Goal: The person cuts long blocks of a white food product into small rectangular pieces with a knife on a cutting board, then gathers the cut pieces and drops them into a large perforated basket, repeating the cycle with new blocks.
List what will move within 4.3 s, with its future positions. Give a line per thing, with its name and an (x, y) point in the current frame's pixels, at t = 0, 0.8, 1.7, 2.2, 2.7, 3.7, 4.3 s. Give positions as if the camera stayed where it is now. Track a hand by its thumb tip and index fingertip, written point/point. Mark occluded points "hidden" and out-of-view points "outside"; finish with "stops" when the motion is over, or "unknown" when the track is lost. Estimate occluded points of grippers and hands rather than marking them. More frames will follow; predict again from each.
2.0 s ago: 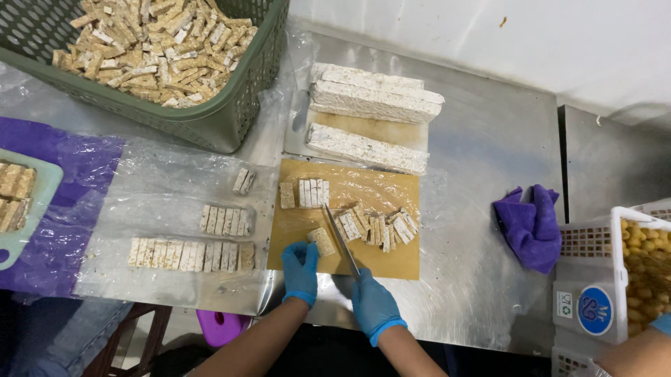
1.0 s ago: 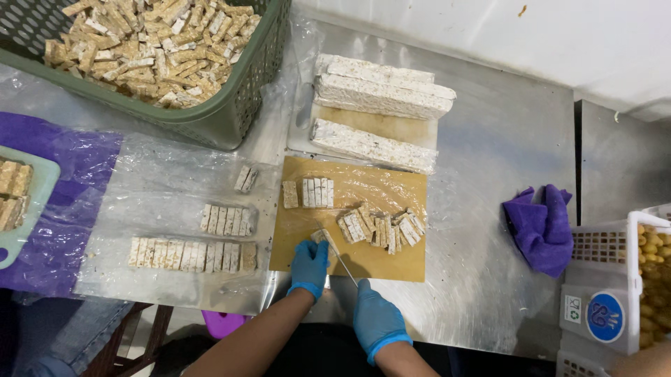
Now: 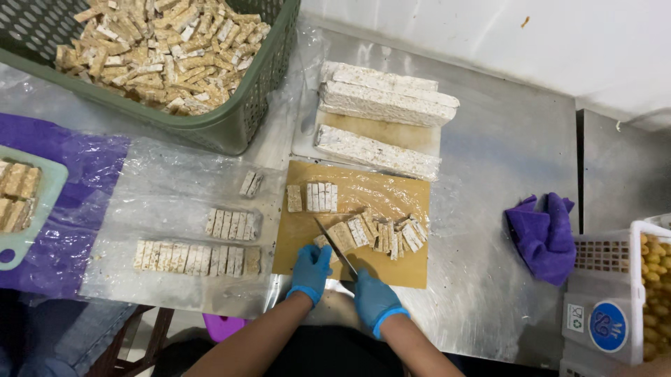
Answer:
steel kitchen knife: (341, 254) (339, 258) (381, 238) (374, 266) (360, 275) (345, 278) (339, 264)
small stack of tempeh slices: (330, 241) (332, 242) (348, 228) (343, 231) stops
small stack of white-edged tempeh slices: (322, 197) (322, 197) (322, 197) (328, 188) (321, 250) stops
left hand: (332, 241)/(325, 253) (331, 241)/(325, 248) (347, 221)/(327, 222) (343, 194)/(312, 171) (334, 247)/(323, 236) (327, 245)/(320, 244) (329, 247)/(318, 247)
right hand: (354, 281)/(356, 277) (359, 291)/(362, 287) (389, 273)/(392, 265) (386, 303)/(389, 293) (374, 312)/(378, 299) (369, 310)/(369, 298) (358, 287)/(359, 282)

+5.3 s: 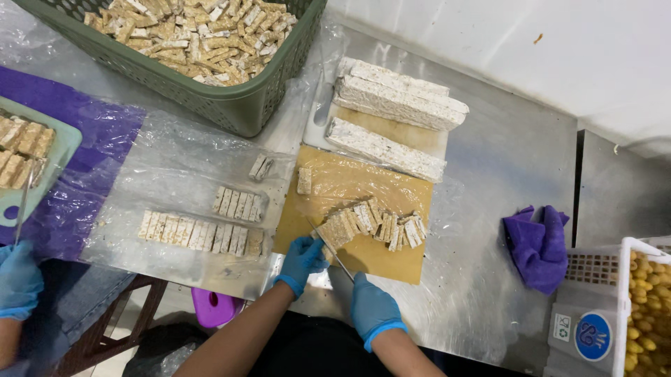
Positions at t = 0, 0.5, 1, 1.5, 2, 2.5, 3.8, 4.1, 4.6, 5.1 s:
steel kitchen knife: (342, 265) (338, 262) (337, 257) (328, 248) (326, 241) (351, 208) (326, 254) (329, 263) (323, 244) (316, 254)
small stack of white-edged tempeh slices: (328, 238) (327, 238) (328, 236) (327, 240) (328, 236) (338, 212) (326, 208) stops
single tempeh slice: (304, 180) (304, 180) (304, 180) (304, 180) (304, 180) (304, 180) (312, 242) stops
left hand: (325, 232)/(322, 238) (328, 233)/(320, 234) (328, 238)/(320, 237) (329, 243)/(319, 238) (328, 236)/(320, 233) (343, 199)/(324, 205) (315, 237)/(301, 236) (315, 236)/(305, 234) (312, 236)/(304, 233) (309, 234)/(302, 230)
right hand: (362, 294)/(362, 283) (359, 288)/(361, 279) (350, 292)/(360, 280) (338, 282)/(349, 266) (337, 265)/(343, 258) (350, 235)/(347, 229) (334, 283)/(345, 282) (339, 286)/(344, 280) (331, 268)/(341, 270) (330, 272)/(332, 265)

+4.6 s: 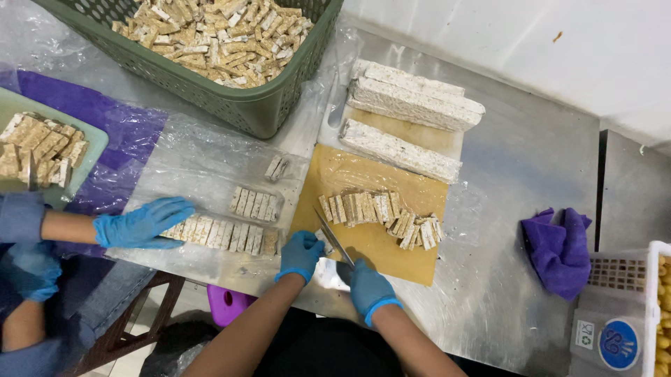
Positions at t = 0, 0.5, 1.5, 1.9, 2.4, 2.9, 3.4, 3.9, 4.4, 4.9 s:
steel kitchen knife: (338, 244) (330, 253) (453, 271) (474, 270) (489, 261) stops
left hand: (325, 236)/(318, 234) (323, 235)/(315, 230) (285, 192)/(284, 164) (326, 225)/(303, 213) (326, 237)/(321, 222) (347, 200)/(326, 195) (363, 201)/(340, 191) (364, 188)/(316, 179) (372, 195)/(315, 186) (368, 210)/(333, 202)
right hand: (344, 269)/(355, 272) (343, 273)/(345, 266) (438, 299)/(449, 295) (457, 300)/(472, 288) (388, 238)/(420, 205) (400, 238)/(415, 211) (434, 213)/(445, 192) outside (367, 194)/(385, 179) (360, 224)/(379, 196)

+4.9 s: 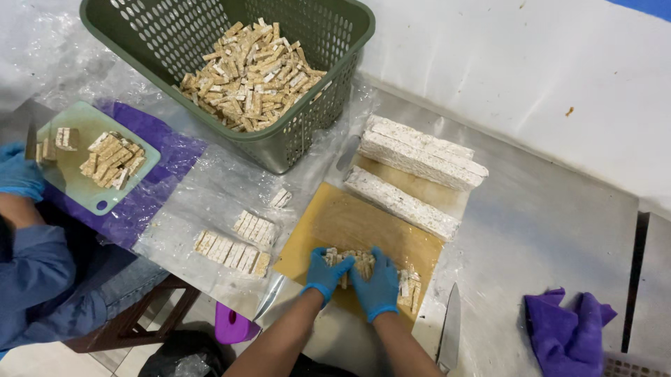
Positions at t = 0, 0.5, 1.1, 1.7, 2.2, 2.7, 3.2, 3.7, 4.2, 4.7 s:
bunch of cut tempeh sticks: (354, 264) (362, 256) (267, 49) hidden hidden hidden hidden hidden hidden hidden
small handful of tempeh sticks: (409, 288) (409, 288) (409, 288) (409, 288) (392, 282) (376, 272) (377, 272) (318, 119) hidden hidden
left hand: (358, 255)/(331, 242) (372, 247)/(353, 229) (279, 34)/(253, 13) (358, 283)/(350, 262) (369, 271)/(368, 250) (376, 285)/(365, 256) (378, 276)/(369, 261) (320, 130)/(309, 108) (343, 262)/(337, 256) (354, 255)/(349, 249)
right hand: (351, 267)/(374, 243) (367, 247)/(378, 234) (290, 29)/(281, 31) (426, 296)/(443, 296) (361, 304)/(408, 270) (359, 294)/(379, 273) (366, 281)/(374, 264) (314, 149)/(334, 110) (417, 237)/(421, 229) (435, 352)/(457, 344)

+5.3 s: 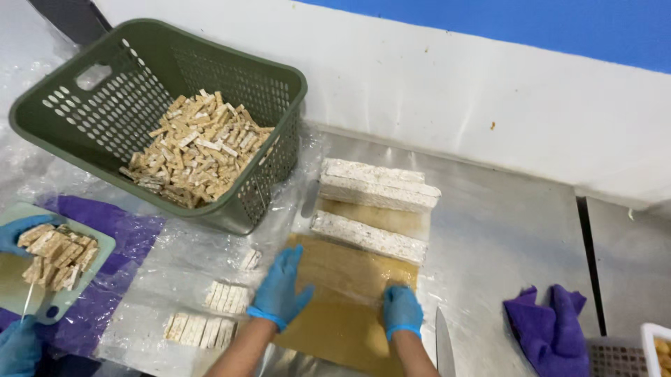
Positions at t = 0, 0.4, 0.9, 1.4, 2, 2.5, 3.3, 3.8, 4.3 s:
long white tempeh block: (369, 238) (369, 238) (368, 241) (345, 301) (357, 315) (350, 323) (332, 321) (334, 328) (330, 335)
clear plastic wrapper: (346, 278) (364, 280) (323, 154) (322, 133) stops
left hand: (315, 284)/(298, 240) (345, 273)/(341, 278) (338, 185)/(340, 172) (311, 297)/(317, 275) (309, 287)/(310, 288) (294, 341)/(293, 327) (361, 325)/(367, 314) (400, 338)/(395, 335) (386, 360)/(399, 343)
right hand: (384, 291)/(386, 290) (390, 273)/(390, 272) (376, 259)/(381, 228) (371, 325)/(371, 286) (329, 320)/(334, 294) (325, 345)/(336, 338) (364, 340)/(365, 334) (373, 363)/(367, 359) (380, 365)/outside

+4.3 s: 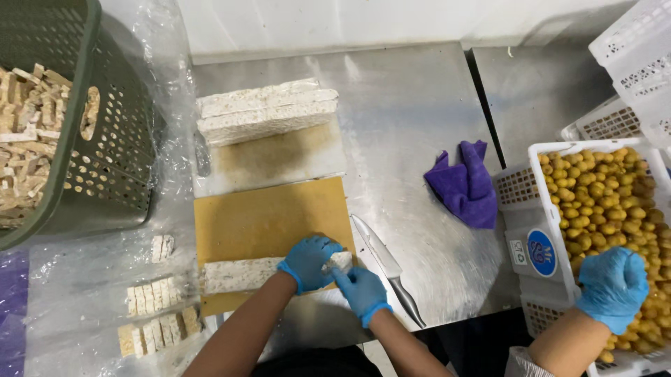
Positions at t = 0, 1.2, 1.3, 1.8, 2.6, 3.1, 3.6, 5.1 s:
long white tempeh block: (277, 273) (274, 275) (275, 273) (293, 274) (290, 273) (290, 273) (293, 267) (289, 274)
left hand: (337, 269)/(343, 249) (351, 248)/(353, 243) (349, 238)/(347, 235) (317, 230)/(308, 215) (234, 291)/(224, 277) (228, 304)/(217, 280) (235, 295)/(233, 304) (292, 288)/(282, 255)
right hand: (335, 275)/(349, 288) (347, 265)/(340, 257) (349, 275)/(346, 269) (360, 287)/(362, 283) (271, 300)/(258, 297) (278, 314)/(263, 301) (271, 256)/(263, 259) (357, 218)/(366, 209)

